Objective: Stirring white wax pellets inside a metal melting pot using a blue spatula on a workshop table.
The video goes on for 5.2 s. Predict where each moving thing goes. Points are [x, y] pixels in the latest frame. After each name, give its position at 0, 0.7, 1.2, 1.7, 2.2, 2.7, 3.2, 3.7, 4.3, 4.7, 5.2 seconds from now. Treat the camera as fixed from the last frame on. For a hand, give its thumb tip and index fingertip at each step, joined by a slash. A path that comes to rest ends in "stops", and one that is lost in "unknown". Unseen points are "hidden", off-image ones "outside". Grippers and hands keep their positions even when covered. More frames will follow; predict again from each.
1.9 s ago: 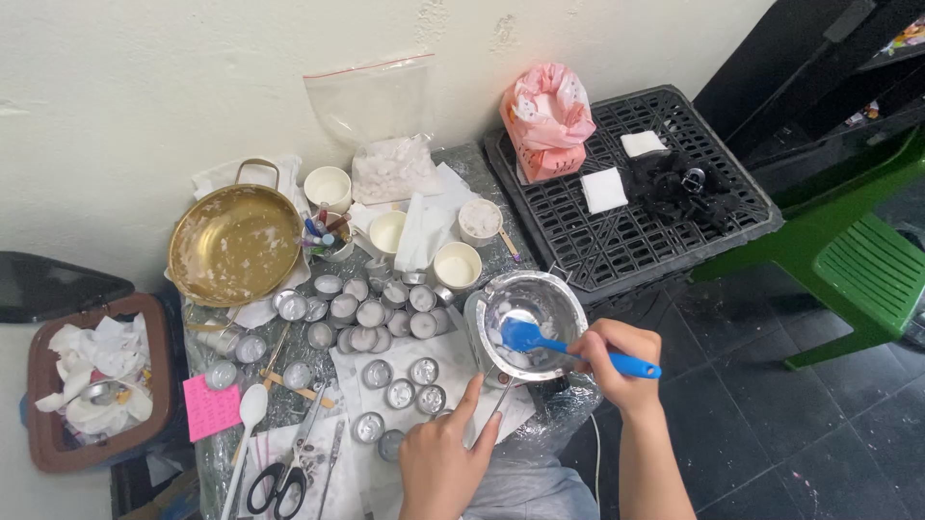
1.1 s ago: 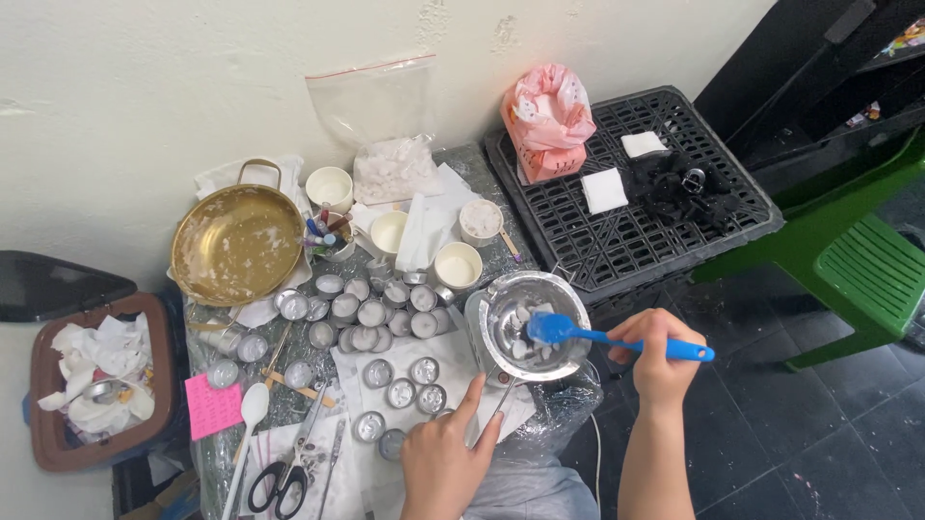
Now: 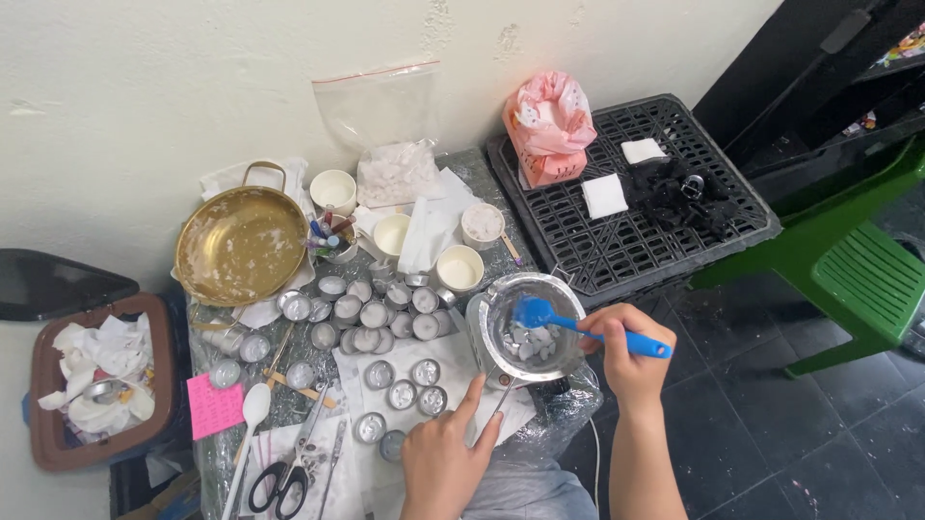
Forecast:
blue spatula: [588, 329] [572, 341] [598, 329] [612, 339] [612, 344] [577, 351] [572, 353] [584, 359] [574, 346] [610, 348] [595, 338]
right hand: [607, 312]/[588, 324] [585, 330]/[577, 342] [585, 338]/[597, 329] [643, 313]/[620, 334] [630, 319]/[622, 334] [564, 360]/[588, 349] [562, 359]/[584, 350] [594, 359]/[597, 358] [568, 345]/[587, 346] [627, 327]/[618, 344] [597, 319]/[606, 337]

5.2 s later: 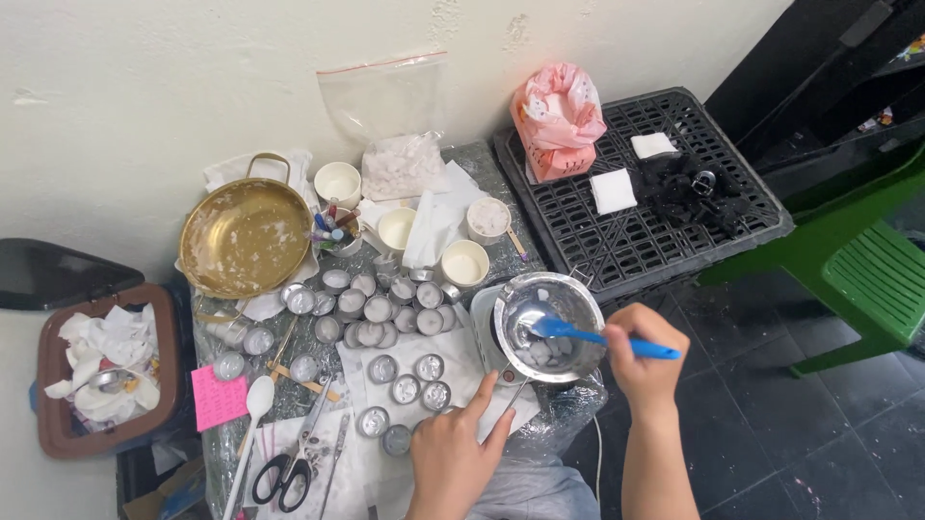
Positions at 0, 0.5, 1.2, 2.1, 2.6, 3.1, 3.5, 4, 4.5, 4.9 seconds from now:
blue spatula: [601, 338] [582, 340] [596, 344] [600, 336] [626, 330] [604, 351] [579, 344] [584, 345] [586, 353] [606, 338]
right hand: [603, 319]/[613, 337] [580, 332]/[594, 344] [607, 324]/[603, 336] [613, 311]/[598, 323] [635, 308]/[626, 322] [620, 321]/[608, 346] [577, 336]/[587, 344] [582, 335]/[589, 341] [577, 341]/[591, 350] [609, 317]/[607, 331]

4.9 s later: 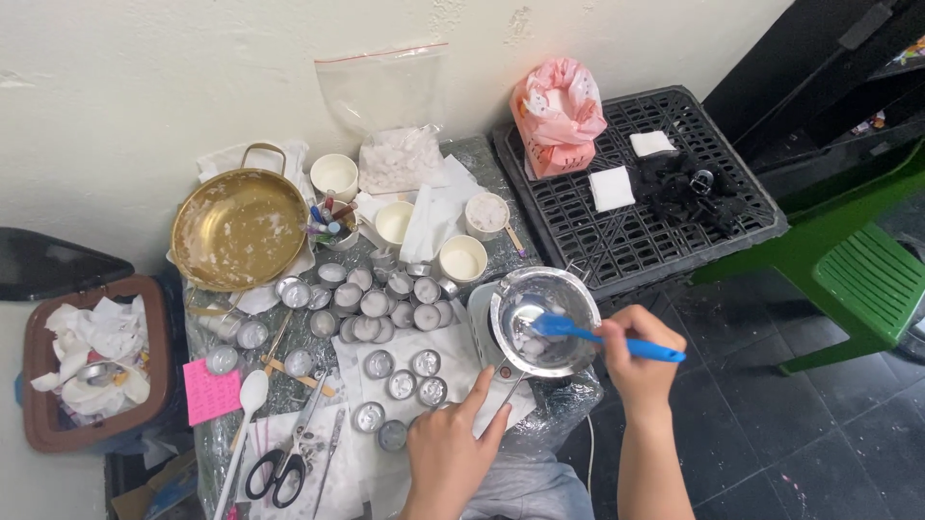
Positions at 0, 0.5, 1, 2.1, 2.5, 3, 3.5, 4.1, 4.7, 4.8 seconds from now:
blue spatula: [604, 338] [590, 335] [581, 337] [589, 335] [611, 346] [614, 338] [607, 331] [610, 336] [621, 337] [619, 346]
right hand: [608, 317]/[606, 330] [586, 319]/[593, 328] [573, 326]/[585, 334] [585, 321]/[594, 331] [623, 314]/[610, 337] [629, 306]/[615, 333] [612, 304]/[608, 322] [619, 305]/[608, 329] [633, 311]/[614, 324] [633, 320]/[619, 342]

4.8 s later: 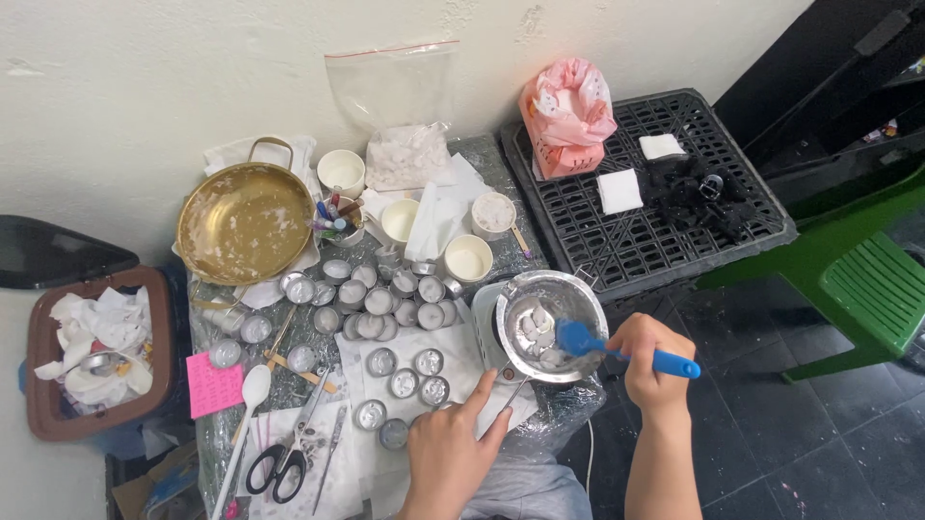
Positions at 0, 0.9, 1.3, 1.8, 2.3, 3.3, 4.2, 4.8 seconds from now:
blue spatula: [623, 352] [591, 353] [600, 354] [589, 337] [616, 328] [585, 342] [604, 334] [612, 327]
right hand: [638, 326]/[622, 348] [606, 330]/[597, 350] [615, 326]/[604, 351] [595, 316]/[583, 328] [623, 299]/[606, 318] [589, 311]/[578, 335] [612, 298]/[597, 329] [620, 292]/[604, 321]

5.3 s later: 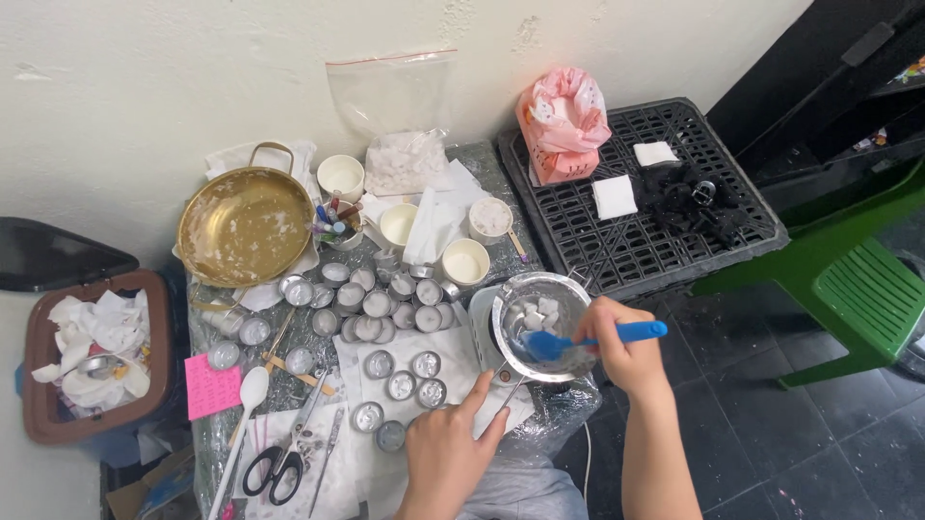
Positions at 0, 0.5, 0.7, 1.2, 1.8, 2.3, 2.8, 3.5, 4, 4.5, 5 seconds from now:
blue spatula: [593, 339] [586, 322] [609, 321] [592, 332] [599, 329] [580, 333] [594, 315] [580, 330] [597, 317] [602, 328] [587, 340]
right hand: [595, 308]/[591, 338] [589, 297]/[576, 318] [615, 287]/[599, 314] [597, 298]/[589, 327] [604, 293]/[592, 326] [579, 303]/[569, 329] [598, 287]/[584, 309] [582, 302]/[573, 326] [600, 289]/[587, 311] [607, 294]/[594, 325] [589, 311]/[578, 339]

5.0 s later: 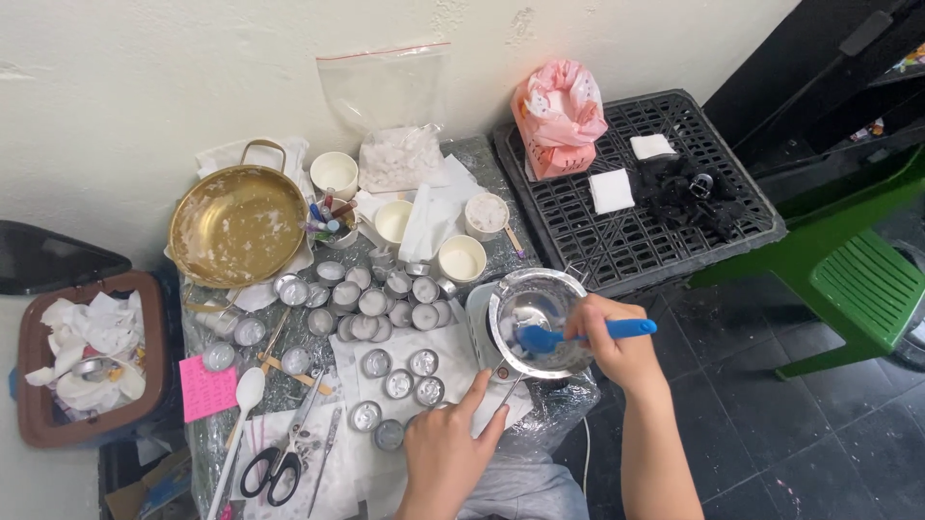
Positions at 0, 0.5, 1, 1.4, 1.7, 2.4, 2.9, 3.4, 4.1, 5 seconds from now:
blue spatula: [584, 334] [575, 328] [621, 333] [589, 355] [612, 330] [600, 341] [602, 304] [590, 329] [626, 354] [570, 299]
right hand: [585, 305]/[575, 333] [576, 302]/[567, 326] [627, 309]/[617, 320] [588, 334]/[579, 344] [616, 306]/[601, 317] [580, 354]/[593, 344] [595, 264]/[589, 290] [592, 298]/[584, 322] [623, 348]/[632, 338] [564, 299]/[556, 300]

